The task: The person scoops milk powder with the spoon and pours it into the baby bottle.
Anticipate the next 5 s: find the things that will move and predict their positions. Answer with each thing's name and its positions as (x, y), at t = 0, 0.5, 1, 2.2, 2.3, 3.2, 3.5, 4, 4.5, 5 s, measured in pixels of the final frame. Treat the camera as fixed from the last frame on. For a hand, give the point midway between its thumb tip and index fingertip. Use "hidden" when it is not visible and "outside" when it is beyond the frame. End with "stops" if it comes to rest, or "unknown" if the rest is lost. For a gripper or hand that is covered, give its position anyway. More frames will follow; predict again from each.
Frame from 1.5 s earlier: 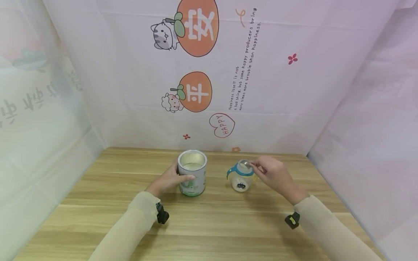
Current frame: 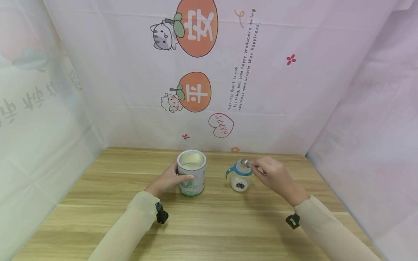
metal measuring spoon: (248, 163) (250, 161) (252, 159) (247, 157) (245, 156) (217, 152) (212, 153) (205, 155) (198, 159) (198, 161)
right hand: (255, 167) (261, 161) (267, 155) (263, 153) (261, 152) (234, 148) (229, 147) (220, 148) (211, 150) (205, 153)

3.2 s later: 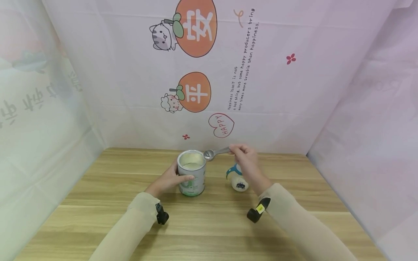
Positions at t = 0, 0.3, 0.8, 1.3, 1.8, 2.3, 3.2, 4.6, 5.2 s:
metal measuring spoon: (217, 152) (212, 153) (205, 156) (198, 159) (198, 161) (196, 164) (194, 164) (192, 165) (194, 161)
right hand: (234, 148) (229, 147) (220, 148) (211, 150) (205, 153) (200, 159) (196, 166) (198, 158) (203, 154)

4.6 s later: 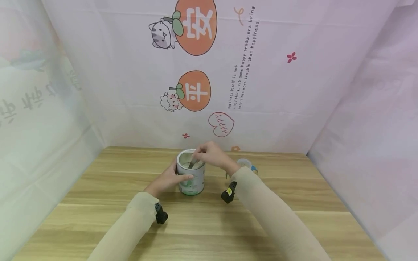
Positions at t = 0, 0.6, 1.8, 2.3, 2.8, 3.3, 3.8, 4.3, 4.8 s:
metal measuring spoon: (192, 164) (194, 161) (197, 156) (197, 157) (197, 155) (200, 154) (207, 151) (222, 147) (238, 147)
right hand: (198, 157) (202, 154) (209, 150) (210, 150) (212, 148) (214, 147) (222, 143) (237, 140) (253, 141)

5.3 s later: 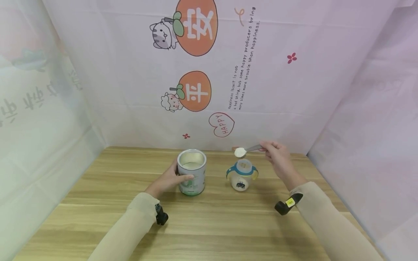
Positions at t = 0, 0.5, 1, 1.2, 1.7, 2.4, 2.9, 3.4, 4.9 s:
metal measuring spoon: (248, 150) (253, 154) (254, 159) (253, 160) (251, 160) stops
right hand: (264, 144) (269, 148) (270, 152) (269, 153) (264, 155) (258, 161) (255, 164) (254, 168) (259, 162)

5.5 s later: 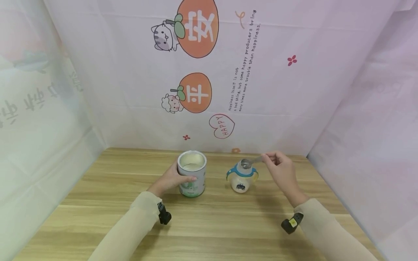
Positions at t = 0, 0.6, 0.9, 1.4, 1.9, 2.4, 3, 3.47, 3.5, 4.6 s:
metal measuring spoon: (252, 161) (252, 157) (246, 155) (228, 152) (211, 155) (204, 157) (199, 162) (192, 165) (192, 165) hidden
right hand: (267, 157) (269, 152) (263, 150) (245, 147) (228, 148) (219, 150) (208, 154) (199, 159) (199, 159) (192, 167)

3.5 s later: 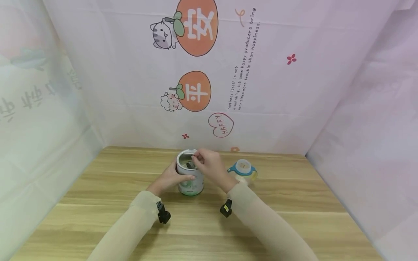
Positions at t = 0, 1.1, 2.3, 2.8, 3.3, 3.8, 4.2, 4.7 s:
right hand: (198, 158) (192, 166) (193, 158) (195, 153) (205, 151) (207, 151) stops

